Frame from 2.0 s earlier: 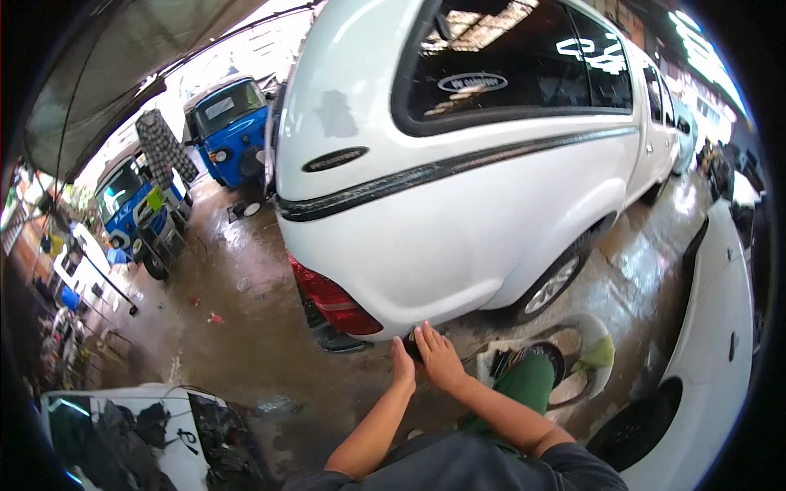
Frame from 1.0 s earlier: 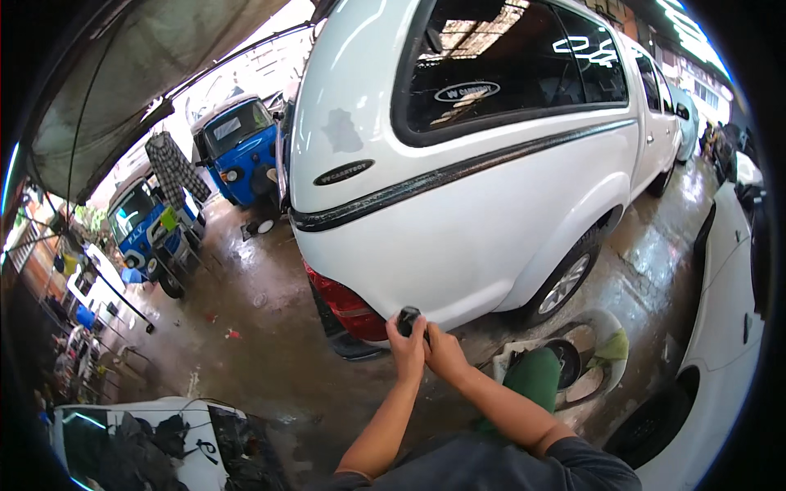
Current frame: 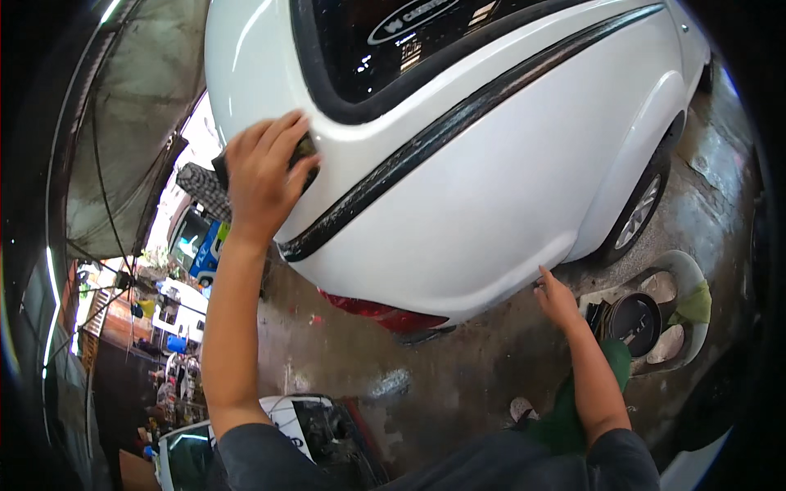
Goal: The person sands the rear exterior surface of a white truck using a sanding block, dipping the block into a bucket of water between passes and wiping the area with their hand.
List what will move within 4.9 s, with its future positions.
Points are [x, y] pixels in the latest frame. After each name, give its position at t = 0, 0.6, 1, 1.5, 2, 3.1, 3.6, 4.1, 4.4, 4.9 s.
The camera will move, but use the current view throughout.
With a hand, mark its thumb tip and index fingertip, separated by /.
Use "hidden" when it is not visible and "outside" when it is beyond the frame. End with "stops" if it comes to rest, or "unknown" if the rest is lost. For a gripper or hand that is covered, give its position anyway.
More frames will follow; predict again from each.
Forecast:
black sanding block wrapped in sandpaper: [278, 156] [268, 165] [262, 172] [249, 95] [255, 132] [228, 101] [253, 118] [257, 163] [257, 126] [260, 182]
right hand: [538, 292]/[542, 267] [536, 297]/[538, 286] [536, 296]/[537, 286] [531, 296]/[532, 286] [544, 292]/[545, 282] [531, 306]/[532, 298] [536, 309]/[539, 303] [539, 306]/[541, 300] [536, 309]/[535, 301] [543, 308]/[543, 301]

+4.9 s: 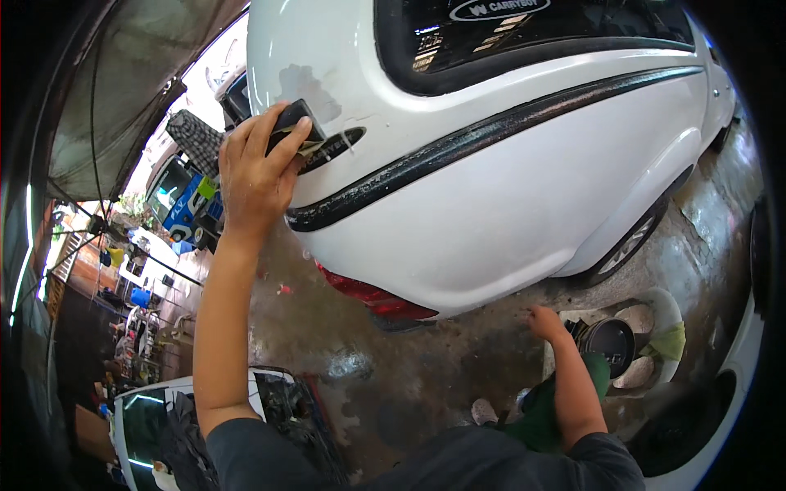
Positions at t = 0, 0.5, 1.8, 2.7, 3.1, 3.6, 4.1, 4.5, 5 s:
black sanding block wrapped in sandpaper: [282, 133] [284, 67] [280, 111] outside outside [484, 398] [488, 355] [497, 345] [476, 360]
left hand: [298, 151]/[312, 117] [309, 88]/[316, 54] [299, 124]/[304, 89] outside outside [429, 393]/[487, 312] [453, 330]/[480, 320] [441, 349]/[453, 340] [449, 345]/[460, 349]
right hand: [527, 317]/[528, 309] [528, 319]/[527, 312] [531, 320]/[533, 311] [537, 347]/[539, 339] [534, 346]/[536, 338] [533, 349]/[534, 340] [499, 382]/[513, 350] [515, 350]/[515, 341] [498, 378]/[501, 364]

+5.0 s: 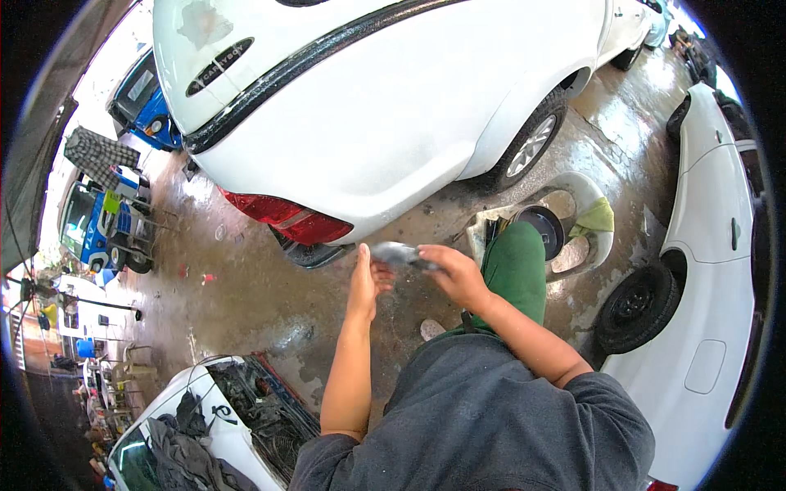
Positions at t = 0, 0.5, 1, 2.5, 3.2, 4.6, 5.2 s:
black sanding block wrapped in sandpaper: [403, 255] [403, 254] [416, 243] [523, 234] [523, 145] [205, 46] [240, 19]
left hand: [372, 250]/[384, 253] [357, 250]/[362, 240] [379, 252]/[391, 241] [441, 265]/[436, 264] [207, 195]/[183, 183] [243, 76]/[151, 73] [247, 73]/[149, 73]
right hand: [431, 268]/[428, 253] [434, 249]/[435, 225] [436, 254]/[443, 240] [519, 238]/[518, 233] [520, 159]/[521, 144] [226, 57]/[192, 67] [248, 37]/[213, 45]

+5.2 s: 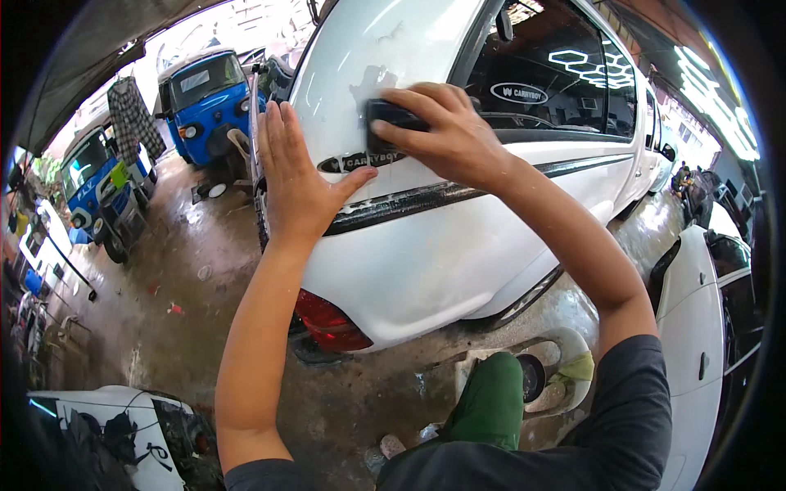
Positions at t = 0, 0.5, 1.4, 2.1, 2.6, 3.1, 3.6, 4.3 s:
black sanding block wrapped in sandpaper: [405, 123] [350, 119] [342, 105] [369, 24] [362, 90] [360, 49] outside [389, 54]
left hand: [370, 175]/[281, 105] [365, 174]/[270, 111] [364, 174]/[266, 111] [366, 172]/[270, 111] [359, 173]/[270, 114] [361, 172]/[276, 111] [373, 172]/[282, 108] unknown
right hand: [399, 145]/[369, 132] [366, 144]/[332, 132] [346, 120]/[318, 104] [364, 49]/[349, 20] [351, 93]/[342, 63] [348, 61]/[337, 34] [351, 29]/[326, 5] [383, 79]/[353, 60]

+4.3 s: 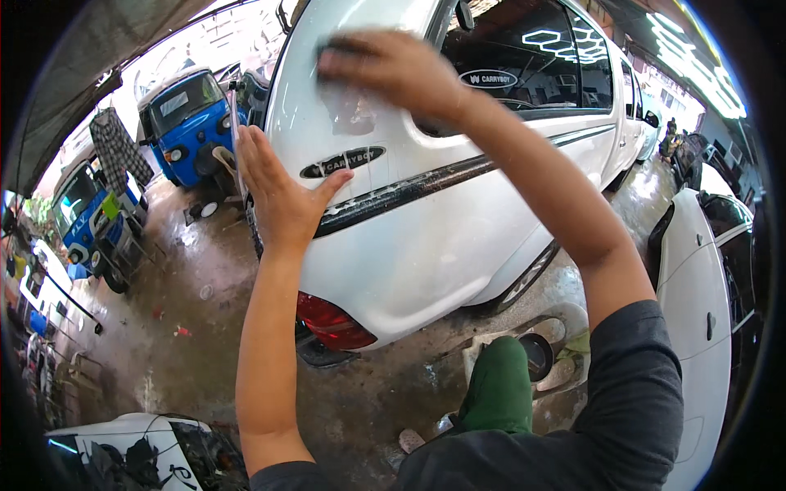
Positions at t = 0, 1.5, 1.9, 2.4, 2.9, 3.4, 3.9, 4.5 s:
black sanding block wrapped in sandpaper: [354, 59] [360, 86] [361, 99] [336, 51] [319, 123] [325, 29] [297, 100] [317, 15]
right hand: [352, 84]/[320, 70] [351, 109]/[326, 90] [355, 122]/[334, 101] [335, 90]/[312, 63] [329, 130]/[300, 114] [316, 73]/[302, 51] [291, 108]/[279, 85] [321, 42]/[310, 17]

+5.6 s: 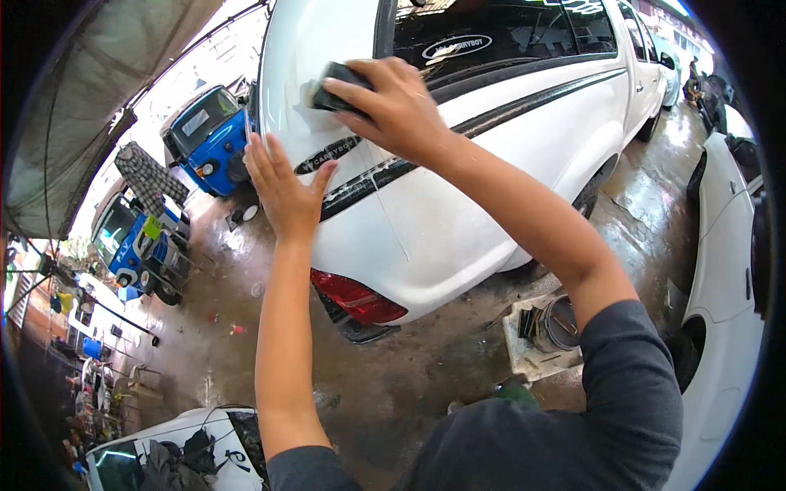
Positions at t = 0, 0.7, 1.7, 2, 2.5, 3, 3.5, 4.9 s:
black sanding block wrapped in sandpaper: [349, 91] [568, 320] [558, 342] [550, 360] [561, 360] [520, 348] [418, 377] [393, 369]
left hand: [337, 162]/[270, 132] [374, 88]/[310, 80] [553, 347]/[553, 347] [543, 357]/[539, 360] [556, 342]/[552, 347] [499, 349]/[503, 357] [401, 374]/[404, 370] [385, 365]/[387, 352]
right hand: [348, 119]/[334, 87] [566, 328]/[566, 310] [561, 333]/[562, 334] [551, 350]/[552, 354] [554, 358]/[554, 359] [530, 343]/[523, 332] [432, 368]/[431, 370] [397, 373]/[406, 341]

